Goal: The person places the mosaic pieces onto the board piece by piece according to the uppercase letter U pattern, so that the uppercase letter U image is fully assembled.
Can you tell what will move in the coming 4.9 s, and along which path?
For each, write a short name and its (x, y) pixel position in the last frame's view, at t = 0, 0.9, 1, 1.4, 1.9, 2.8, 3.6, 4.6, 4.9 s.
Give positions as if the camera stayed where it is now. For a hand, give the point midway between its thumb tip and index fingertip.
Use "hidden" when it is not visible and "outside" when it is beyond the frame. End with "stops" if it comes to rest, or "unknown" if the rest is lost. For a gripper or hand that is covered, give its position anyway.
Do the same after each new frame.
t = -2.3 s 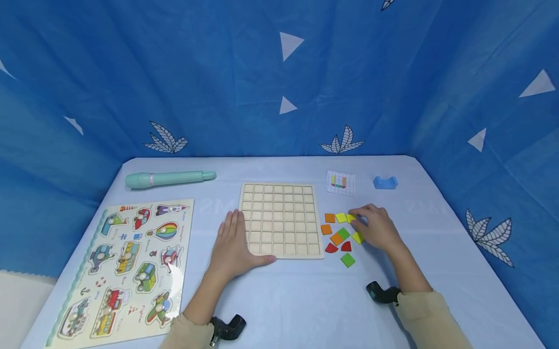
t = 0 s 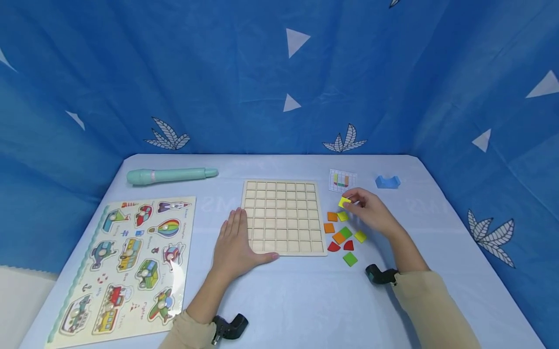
yellow square tile: (344, 202) (308, 190) (304, 190) (288, 191) (273, 192) (262, 193) stops
right hand: (343, 202) (306, 189) (302, 189) (285, 191) (269, 191) (259, 192) (259, 193) (314, 196) (333, 199)

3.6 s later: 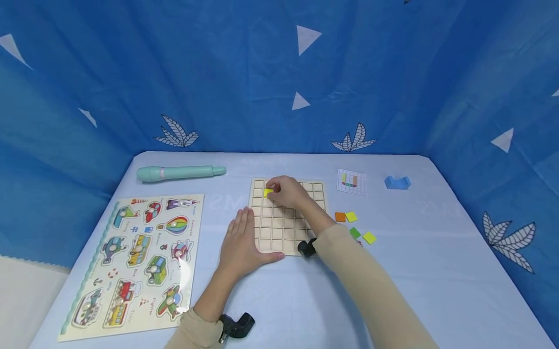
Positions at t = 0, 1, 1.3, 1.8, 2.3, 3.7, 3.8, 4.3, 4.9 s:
yellow square tile: (351, 217) (351, 217) (351, 217) (351, 217) (351, 217) (351, 216) (351, 216) (355, 214) (340, 198)
right hand: (265, 192) (321, 196) (341, 199) (353, 203) (354, 206) (351, 215) (351, 215) (356, 217) (340, 198)

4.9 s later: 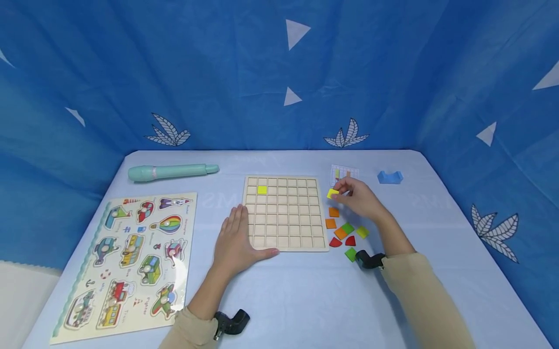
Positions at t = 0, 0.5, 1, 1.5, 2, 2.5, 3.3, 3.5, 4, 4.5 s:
yellow square tile: (333, 194) (302, 188) (273, 192) (261, 196) stops
right hand: (333, 194) (302, 188) (272, 193) (260, 197) (259, 200) (263, 199) (305, 203) (321, 206) (349, 212) (364, 219)

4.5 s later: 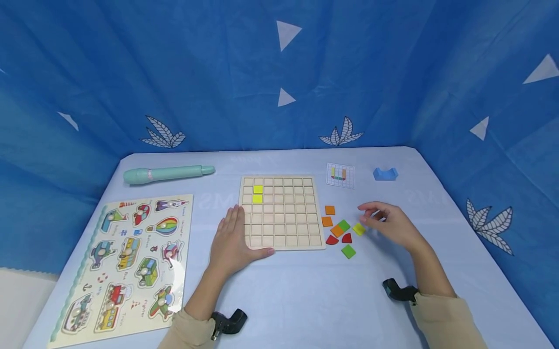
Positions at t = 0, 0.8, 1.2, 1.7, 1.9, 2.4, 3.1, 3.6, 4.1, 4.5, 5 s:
yellow square tile: (359, 229) (359, 229) (359, 229) (358, 228) (359, 228) (362, 228) (358, 216) (332, 203) (295, 201) (274, 203) (260, 206)
right hand: (360, 216) (362, 219) (362, 222) (360, 228) (360, 229) (363, 230) (360, 218) (332, 205) (295, 200) (273, 203) (259, 207)

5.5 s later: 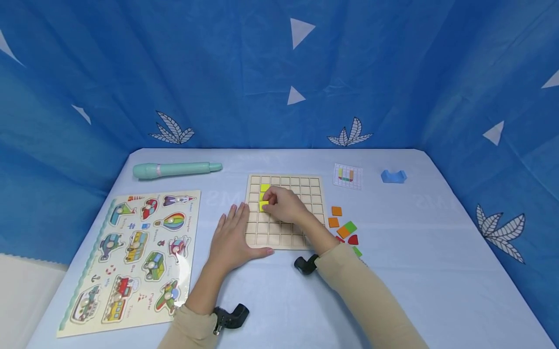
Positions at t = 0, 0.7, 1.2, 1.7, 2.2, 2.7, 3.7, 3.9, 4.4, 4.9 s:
right hand: (262, 206) (261, 208) (262, 206) (284, 207) (316, 218) (345, 224) (357, 230) (357, 231) (357, 236) (356, 240)

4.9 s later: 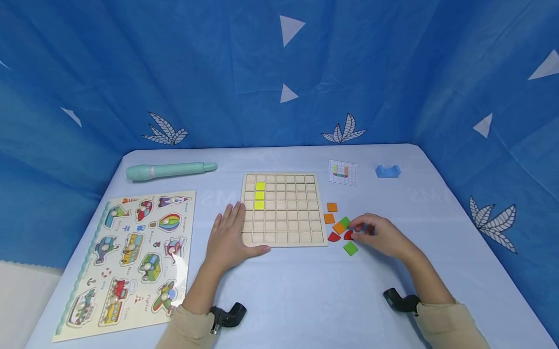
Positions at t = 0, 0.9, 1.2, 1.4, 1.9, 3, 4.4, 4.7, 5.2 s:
red quarter-circle tile: (348, 236) (350, 234) (351, 234) (353, 234) (353, 228) (326, 215) (260, 213) stops
right hand: (352, 236) (353, 236) (353, 237) (356, 239) (355, 231) (324, 213) (257, 211) stops

